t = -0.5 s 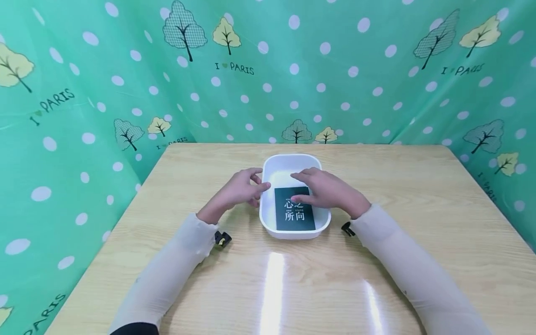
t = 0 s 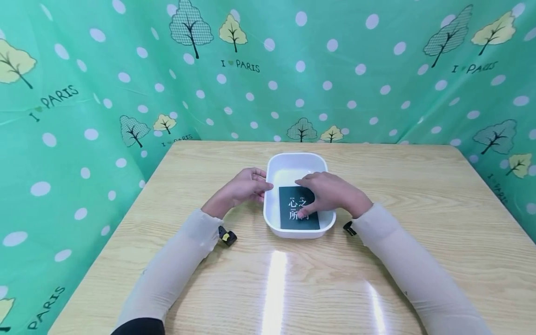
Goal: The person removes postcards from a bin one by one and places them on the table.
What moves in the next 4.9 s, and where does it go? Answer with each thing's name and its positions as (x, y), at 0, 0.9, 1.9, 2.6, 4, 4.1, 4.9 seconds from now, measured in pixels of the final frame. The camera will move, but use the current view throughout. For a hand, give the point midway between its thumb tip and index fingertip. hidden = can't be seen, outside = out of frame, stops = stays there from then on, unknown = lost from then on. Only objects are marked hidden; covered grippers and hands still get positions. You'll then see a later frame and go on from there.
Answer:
dark green postcard with four large characters: (299, 207) (299, 206) (305, 188) (345, 149) (353, 194) stops
right hand: (294, 200) (294, 200) (305, 165) (365, 127) (352, 180) (351, 181) (335, 161)

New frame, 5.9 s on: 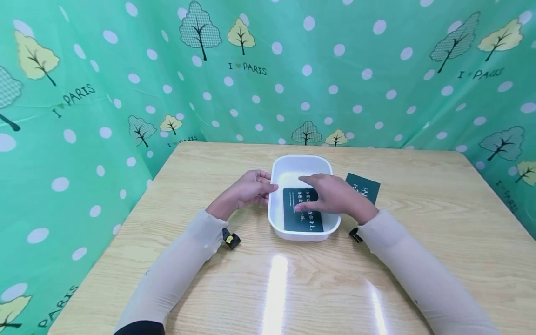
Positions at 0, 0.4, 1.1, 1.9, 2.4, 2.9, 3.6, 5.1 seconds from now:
dark green postcard with two long text lines: (302, 210) (303, 210) (303, 207) (309, 190) (314, 174) (333, 148) (363, 136) (359, 196)
right hand: (296, 194) (296, 201) (296, 197) (308, 169) (318, 155) (349, 130) (385, 119) (359, 179)

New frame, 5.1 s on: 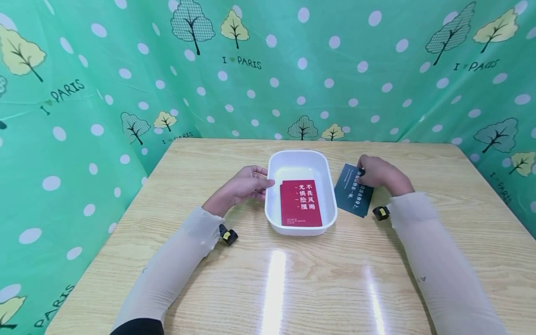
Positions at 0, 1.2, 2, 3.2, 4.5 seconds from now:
right hand: (356, 174) (345, 159) (301, 176) (295, 197) (298, 191)

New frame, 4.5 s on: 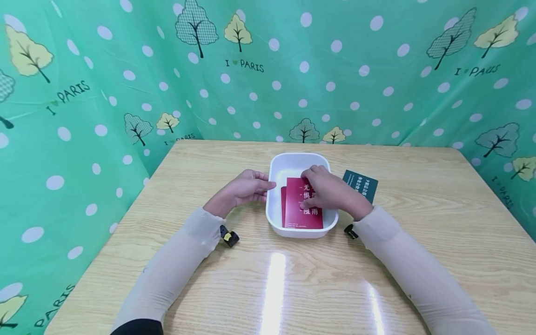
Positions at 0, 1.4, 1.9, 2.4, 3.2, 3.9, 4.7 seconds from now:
red postcard with eight large characters: (304, 203) (313, 168) (339, 145) (367, 149) (359, 185) (357, 193) (357, 194)
right hand: (299, 193) (322, 147) (357, 128) (382, 134) (363, 168) (361, 180) (360, 182)

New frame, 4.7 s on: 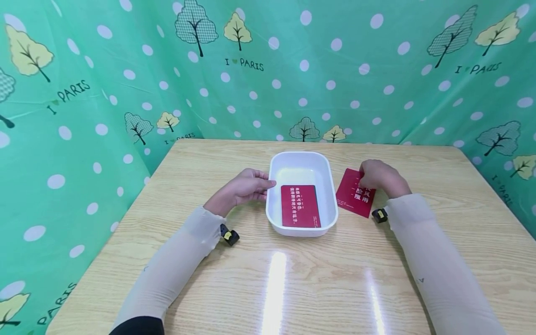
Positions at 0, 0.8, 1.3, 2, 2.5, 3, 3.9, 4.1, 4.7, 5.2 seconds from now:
right hand: (360, 181) (351, 162) (324, 159) (300, 184) (295, 197) (296, 197) (295, 196) (295, 195) (296, 185) (298, 179)

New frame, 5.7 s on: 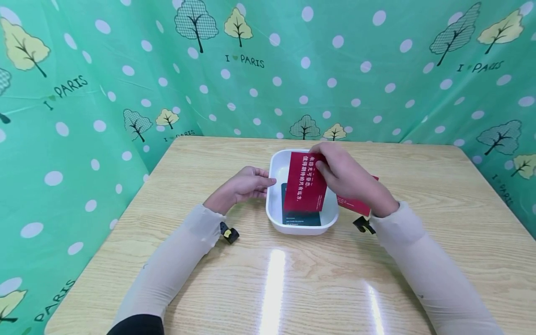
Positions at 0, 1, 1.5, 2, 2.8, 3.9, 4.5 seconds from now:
red postcard with two long text lines: (307, 182) (347, 137) (371, 137) (366, 166) (359, 188) (356, 192) (356, 192)
right hand: (310, 161) (365, 116) (392, 119) (380, 145) (364, 172) (363, 180) (357, 169)

